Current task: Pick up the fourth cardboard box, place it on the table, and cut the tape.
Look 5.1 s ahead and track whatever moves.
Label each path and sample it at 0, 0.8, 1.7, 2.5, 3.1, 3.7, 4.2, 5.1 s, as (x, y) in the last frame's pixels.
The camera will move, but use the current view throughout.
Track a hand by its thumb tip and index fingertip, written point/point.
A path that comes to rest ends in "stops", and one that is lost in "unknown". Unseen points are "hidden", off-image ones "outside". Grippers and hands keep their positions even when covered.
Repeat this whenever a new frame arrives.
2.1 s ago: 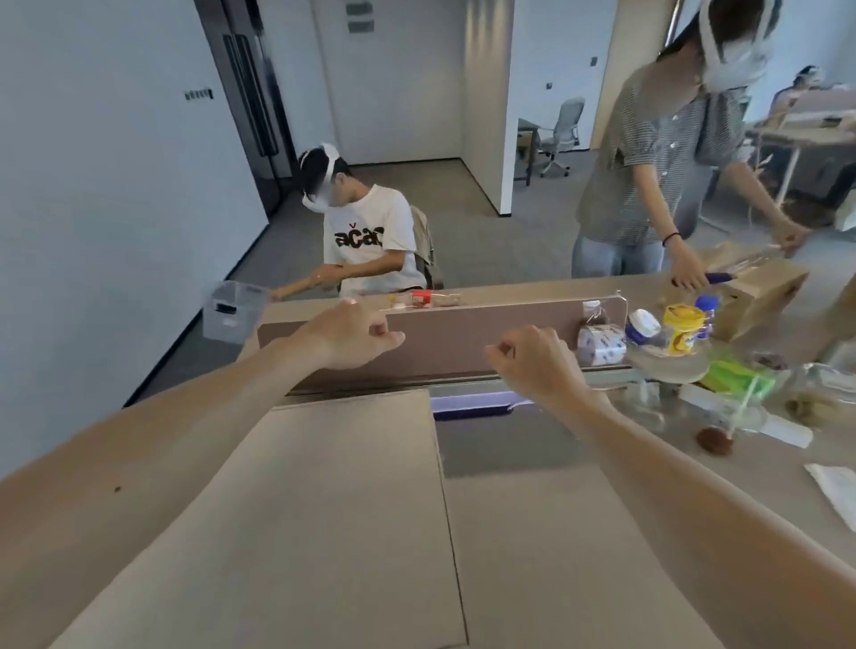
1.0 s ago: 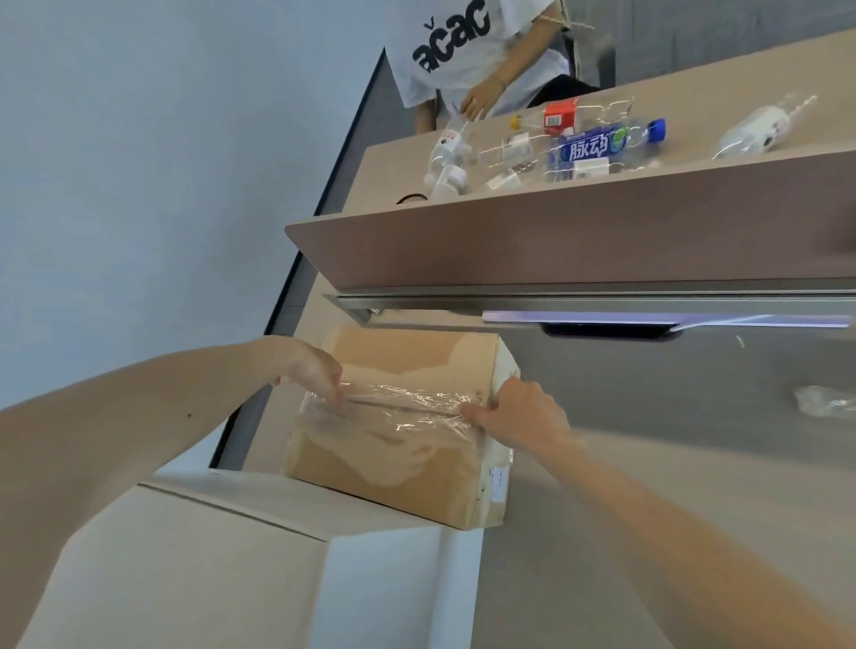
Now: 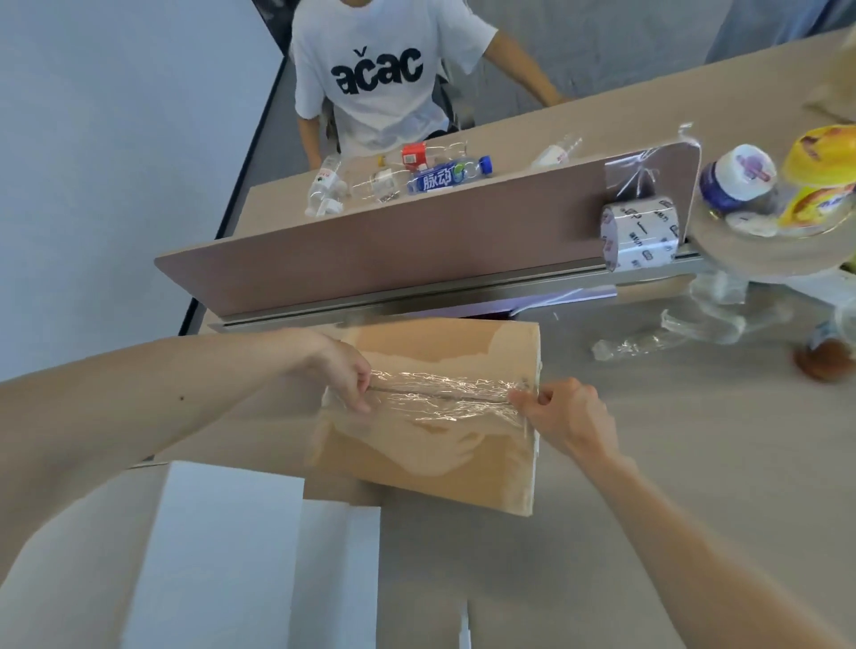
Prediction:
brown cardboard box: (435, 412) (612, 484) (676, 611) (686, 607) stops
silver utility knife: (464, 632) (464, 632) (464, 632) outside (469, 643) (461, 548) (576, 527) (563, 545)
left hand: (367, 414)/(357, 398) (539, 507)/(518, 482) outside/(557, 589) (473, 640)/(449, 647) (474, 642)/(450, 646) (455, 557)/(453, 563) (589, 542)/(576, 533) (561, 628)/(544, 528)
right hand: (516, 389)/(554, 420) (753, 466)/(750, 467) (814, 601)/(785, 524) (655, 588)/(642, 506) (647, 585)/(641, 504) (644, 586)/(637, 510) (587, 569)/(574, 587) (567, 582)/(601, 612)

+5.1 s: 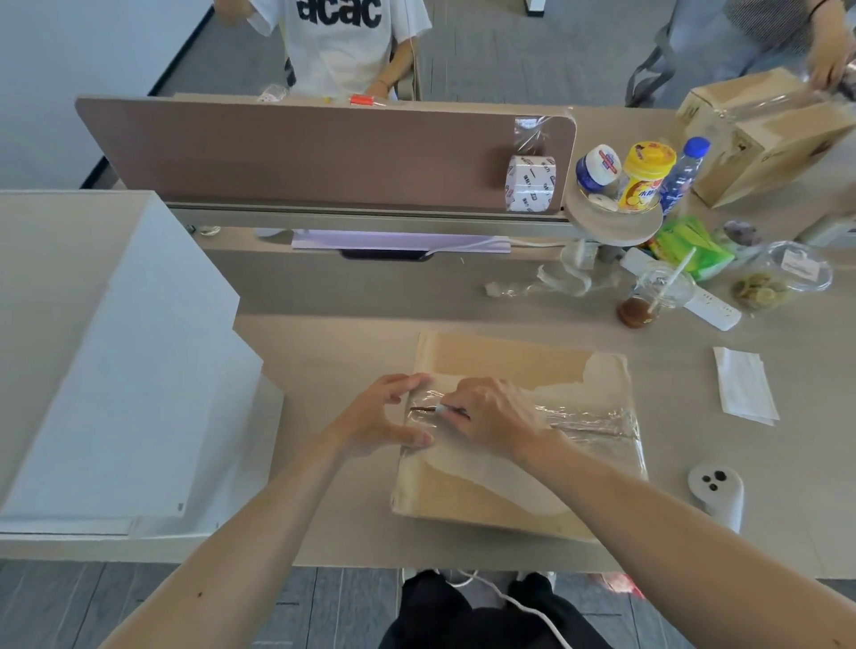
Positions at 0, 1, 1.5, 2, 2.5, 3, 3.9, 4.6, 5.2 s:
silver utility knife: (441, 411) (462, 414) (496, 416) (557, 426) (597, 433) (623, 440) (707, 454) (735, 455) (726, 420)
left hand: (432, 442)/(431, 381) (436, 443)/(437, 378) (446, 445)/(442, 378) (450, 451)/(440, 380) (554, 461)/(558, 371) (553, 466)/(563, 366) (563, 463)/(561, 367) (623, 435)/(611, 361) (618, 409)/(598, 350)
right hand: (442, 402)/(463, 420) (477, 446)/(494, 438) (511, 440)/(525, 440) (540, 416)/(561, 424) (603, 420)/(595, 427) (617, 430)/(620, 440) (698, 445)/(692, 452) (675, 454)/(719, 476) (678, 425)/(704, 446)

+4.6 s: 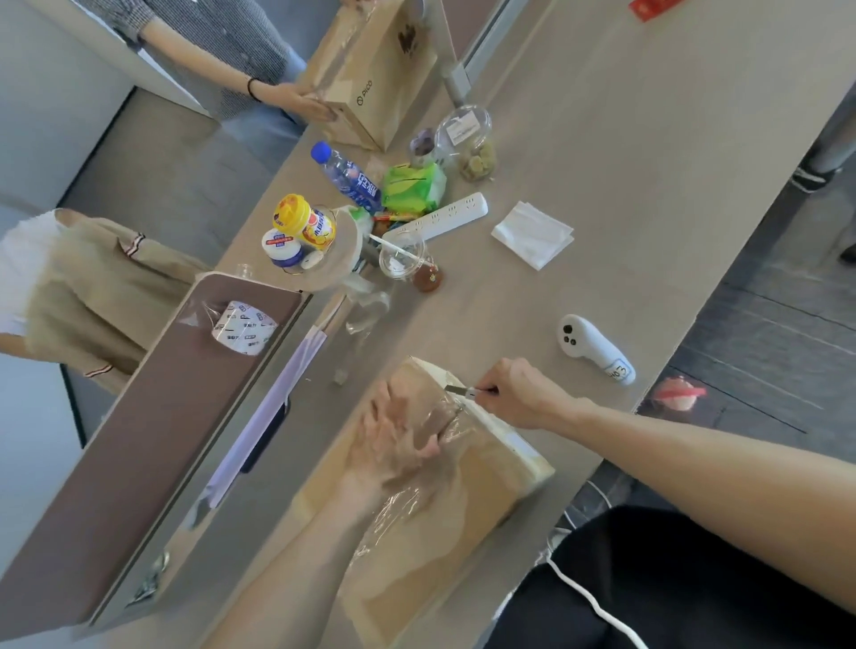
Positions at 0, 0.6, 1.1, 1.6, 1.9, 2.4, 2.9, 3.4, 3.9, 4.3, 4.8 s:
silver utility knife: (471, 392) (452, 368) (464, 377) (482, 386) (488, 389) (502, 397) (421, 391) (316, 528) (283, 624) (306, 603) (299, 617)
left hand: (437, 433)/(398, 379) (428, 410)/(393, 373) (428, 411)/(391, 368) (430, 409)/(390, 366) (429, 407)/(390, 366) (428, 407)/(390, 368) (398, 410)/(394, 409) (324, 499)/(343, 490) (308, 597)/(326, 603) (332, 589)/(344, 581) (325, 591)/(345, 618)
right hand: (488, 393)/(507, 390) (473, 368)/(489, 372) (489, 373)/(504, 370) (503, 383)/(521, 378) (512, 386)/(529, 380) (527, 391)/(546, 386) (434, 396)/(472, 396) (313, 502)/(334, 538) (347, 540)/(333, 494) (348, 542)/(329, 488) (349, 540)/(331, 487)

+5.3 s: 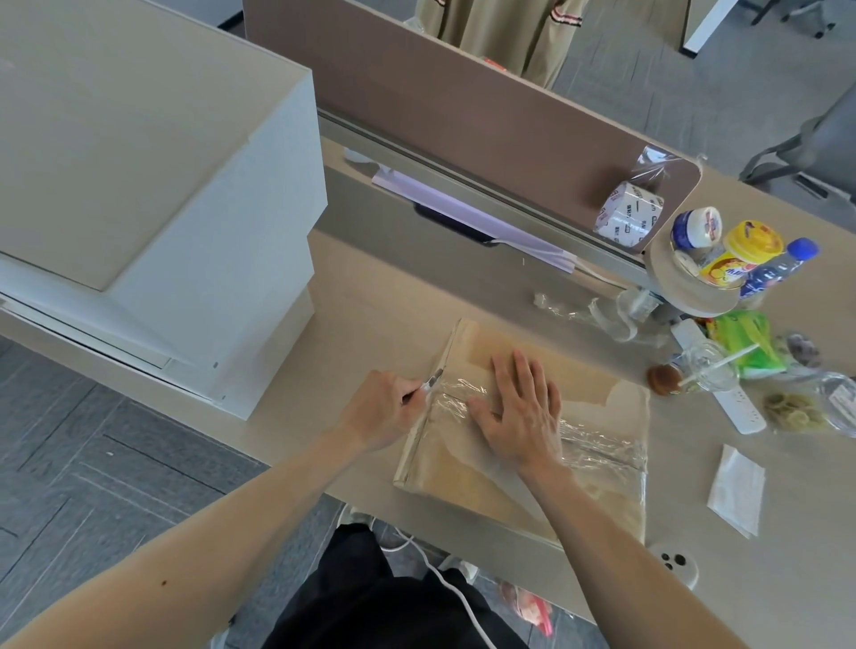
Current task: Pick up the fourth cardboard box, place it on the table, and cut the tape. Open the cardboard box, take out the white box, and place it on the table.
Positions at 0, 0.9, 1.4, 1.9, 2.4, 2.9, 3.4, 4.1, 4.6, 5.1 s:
brown cardboard box: (528, 435) (528, 435) (528, 435) (528, 435) (528, 435) (528, 435) (538, 440) (555, 444) (563, 458) (542, 485)
silver utility knife: (427, 385) (415, 417) (413, 434) (357, 443) (346, 443) (360, 449) stops
left hand: (422, 386)/(396, 403) (410, 414)/(384, 439) (402, 431)/(380, 463) (369, 415)/(369, 434) (350, 427)/(336, 432) (374, 381)/(356, 389) (529, 410)/(525, 336) (550, 409)/(577, 354) (555, 418)/(578, 355) (574, 431)/(590, 357)
right hand: (476, 398)/(498, 354) (476, 397)/(498, 355) (474, 397)/(497, 357) (474, 397)/(497, 358) (519, 447)/(528, 417) (519, 460)/(537, 425) (527, 472)/(552, 423) (560, 461)/(594, 425) (581, 485)/(615, 485) (581, 511)/(614, 487)

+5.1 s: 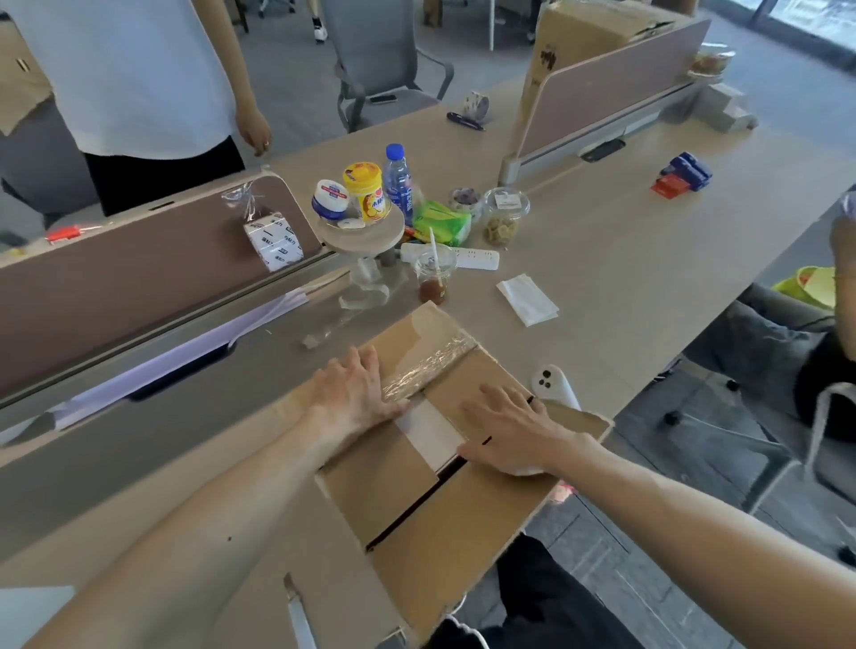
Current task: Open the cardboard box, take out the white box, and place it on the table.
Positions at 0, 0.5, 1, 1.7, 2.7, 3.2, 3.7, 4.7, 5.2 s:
brown cardboard box: (435, 455) (417, 441) (408, 423) (421, 424) (433, 422) (440, 418) stops
white box: (428, 434) (428, 434) (428, 434) (428, 434) (428, 434) (495, 371) (489, 358) (540, 312) (587, 204)
left hand: (409, 401)/(365, 346) (378, 351)/(349, 363) (316, 322)/(298, 287) (385, 408)/(365, 378) (308, 444)/(305, 439) (360, 442)/(311, 423) (396, 422)/(334, 404) (374, 371)/(318, 368) (334, 278)/(266, 277)
right hand: (457, 445)/(460, 401) (435, 441)/(449, 382) (434, 431)/(441, 379) (441, 393)/(409, 374) (499, 337)/(474, 337) (474, 361)/(464, 355) (453, 388)/(437, 340) (443, 328)/(443, 288) (428, 247)/(425, 206)

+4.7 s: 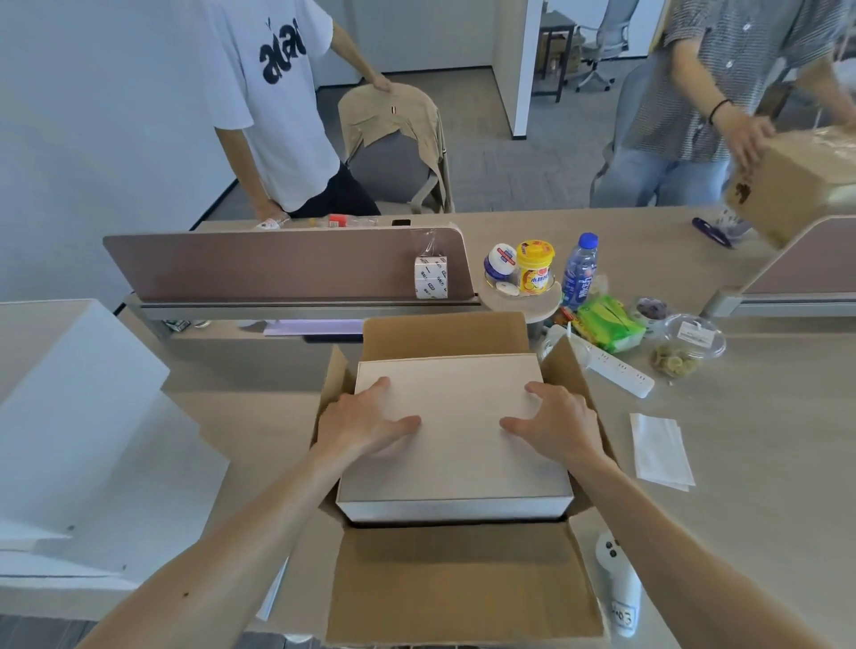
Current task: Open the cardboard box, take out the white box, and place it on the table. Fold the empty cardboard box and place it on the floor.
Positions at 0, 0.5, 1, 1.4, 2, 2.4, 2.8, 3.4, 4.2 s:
brown cardboard box: (461, 495) (461, 495) (461, 495) (461, 495) (461, 495) (461, 495) (461, 495) (461, 495) (474, 464)
white box: (455, 435) (450, 363) (344, 207) (62, 184) outside outside outside (29, 290) (29, 290)
left hand: (419, 412)/(388, 385) (407, 324)/(371, 302) (248, 128)/(188, 92) outside outside outside outside outside (392, 419)/(385, 386)
right hand: (501, 415)/(529, 381) (502, 336)/(530, 301) (408, 133)/(442, 93) (49, 27)/outside outside outside outside (43, 215)/(52, 194) (558, 362)/(552, 342)

